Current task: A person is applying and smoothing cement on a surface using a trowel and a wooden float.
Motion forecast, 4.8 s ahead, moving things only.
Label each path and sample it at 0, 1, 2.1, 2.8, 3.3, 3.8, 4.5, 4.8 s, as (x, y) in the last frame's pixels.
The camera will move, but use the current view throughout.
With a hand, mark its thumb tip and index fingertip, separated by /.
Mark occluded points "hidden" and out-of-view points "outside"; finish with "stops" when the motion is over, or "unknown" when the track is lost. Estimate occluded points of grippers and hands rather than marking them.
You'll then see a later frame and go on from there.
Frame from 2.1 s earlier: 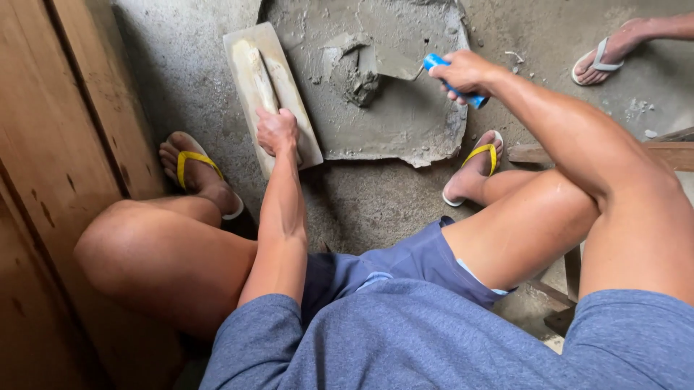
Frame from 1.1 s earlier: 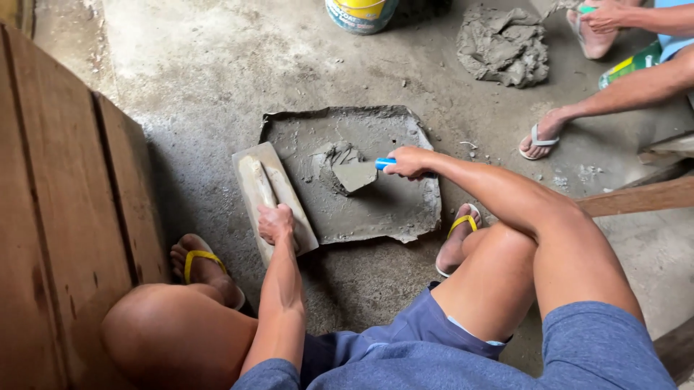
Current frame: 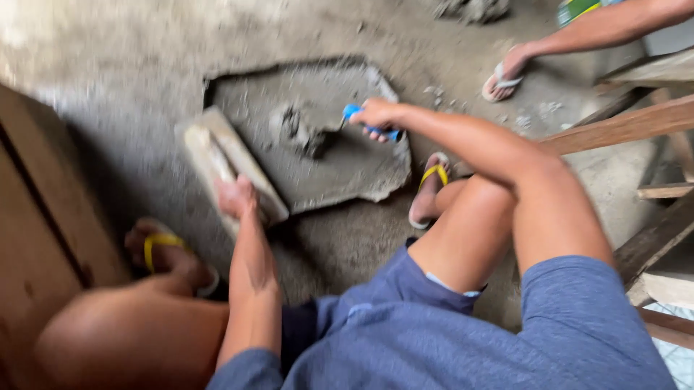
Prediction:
blue-handled metal trowel: (340, 119) (329, 130) (351, 102) (340, 110) (327, 110) (333, 107) (330, 115) (333, 116)
right hand: (351, 123)/(360, 124) (343, 130)/(352, 134) (377, 98)/(372, 95) (361, 106)/(349, 99) (357, 108)/(357, 112) (367, 106)/(367, 107) (369, 114)/(368, 110) (369, 120)/(369, 111)

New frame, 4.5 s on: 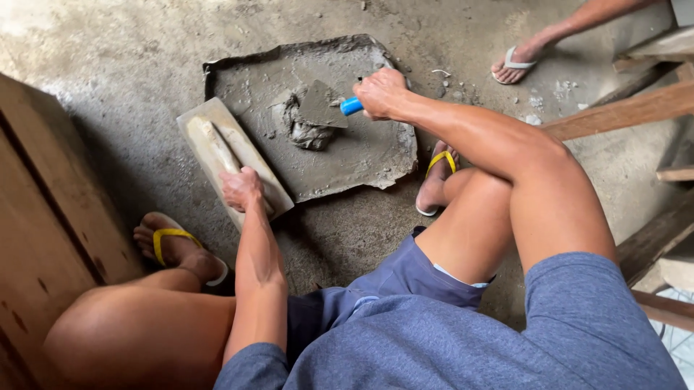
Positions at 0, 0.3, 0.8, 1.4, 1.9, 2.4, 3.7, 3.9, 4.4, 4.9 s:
blue-handled metal trowel: (332, 105) (335, 106) (337, 107) (335, 110) (333, 110) (331, 109) (335, 92) (337, 118) (358, 106) (352, 99)
right hand: (372, 104)/(371, 99) (372, 110)/(372, 100) (365, 113)/(367, 95) (363, 113)/(363, 102) (364, 106)/(361, 106) (343, 126)/(361, 100) (365, 102)/(363, 91) (366, 118)/(363, 108) (379, 103)/(383, 107) (372, 100)/(362, 99)

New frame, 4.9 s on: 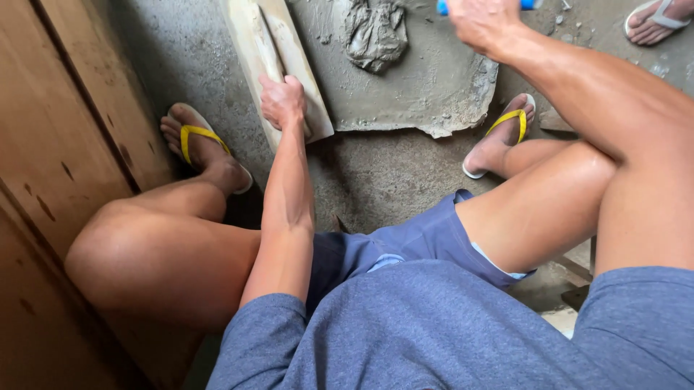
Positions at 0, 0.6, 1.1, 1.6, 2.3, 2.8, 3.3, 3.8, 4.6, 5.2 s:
blue-handled metal trowel: (440, 7) (417, 22) (417, 14) (443, 10) (421, 42) (440, 82) (406, 61) (409, 53) outside (457, 27)
right hand: (465, 14)/(453, 9) (439, 35)/(457, 28) (430, 32)/(447, 13) (459, 28)/(475, 7) (434, 68)/(438, 58) (435, 104)/(443, 108) (390, 88)/(398, 91) (404, 79)/(411, 72) (424, 14)/(436, 3) (457, 60)/(465, 61)

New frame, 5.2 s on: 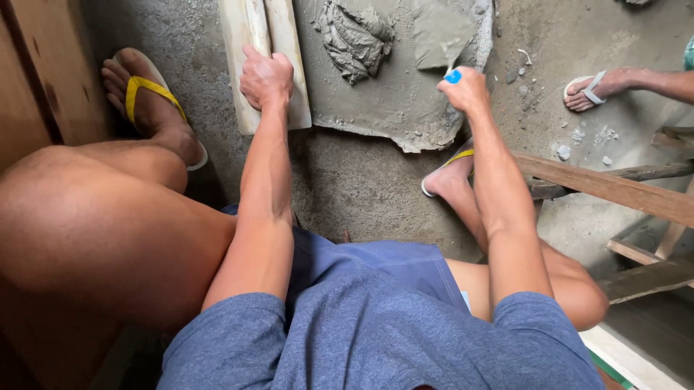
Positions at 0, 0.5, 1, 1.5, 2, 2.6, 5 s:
blue-handled metal trowel: (448, 56) (410, 74) (424, 61) (391, 73) (387, 95) (418, 55) (379, 77)
left hand: (266, 60)/(253, 55) (267, 60)/(248, 52) (269, 59)/(254, 52) (272, 54)/(256, 47) (271, 56)/(253, 50) (273, 58)/(259, 52) outside
right hand: (441, 86)/(448, 89) (405, 92)/(413, 96) (393, 87)/(404, 80) (382, 87)/(389, 98) (374, 106)/(381, 114) (390, 81)/(406, 72) (381, 90)/(373, 105)

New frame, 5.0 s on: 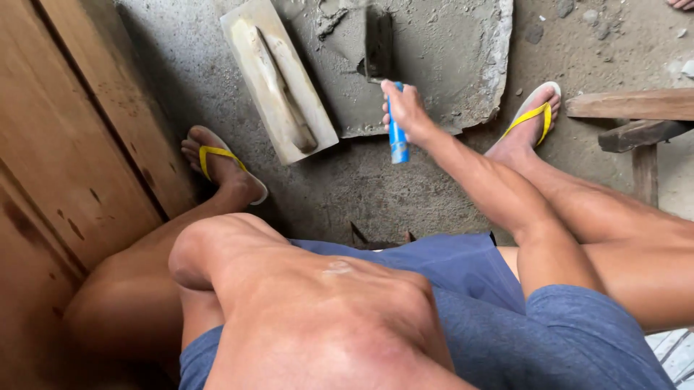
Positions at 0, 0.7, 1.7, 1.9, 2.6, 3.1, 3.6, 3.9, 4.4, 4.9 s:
blue-handled metal trowel: (376, 74) (336, 63) (328, 49) (338, 70) (395, 117) (391, 67) outside outside outside (475, 14)
left hand: (233, 23)/(194, 3) (194, 146)/(164, 139) unknown
right hand: (381, 85)/(381, 101) (338, 69)/(339, 84) (340, 62)/(337, 62) (337, 73)/(336, 91) (402, 117)/(425, 113) (400, 70)/(405, 87) (441, 28)/(453, 19) outside outside (482, 42)/(493, 40)

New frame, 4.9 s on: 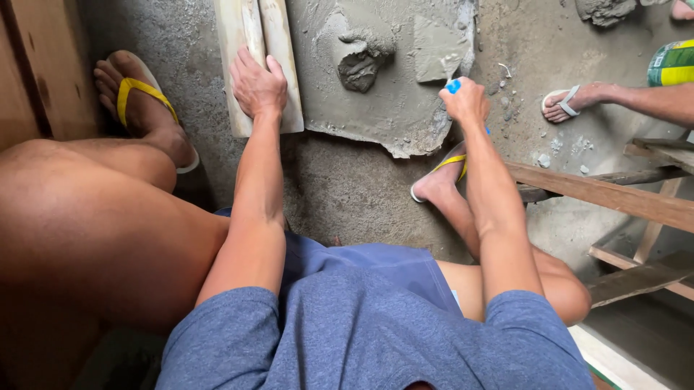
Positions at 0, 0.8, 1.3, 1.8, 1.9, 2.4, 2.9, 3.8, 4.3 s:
blue-handled metal trowel: (446, 68) (436, 66) (398, 94) (401, 79) (409, 71) (439, 37) (422, 43) hidden hidden
right hand: (445, 92)/(451, 94) (432, 92)/(439, 95) (391, 111)/(400, 120) (391, 101)/(398, 101) (397, 95)/(407, 90) (444, 60)/(449, 56) (435, 66)/(439, 58) unknown

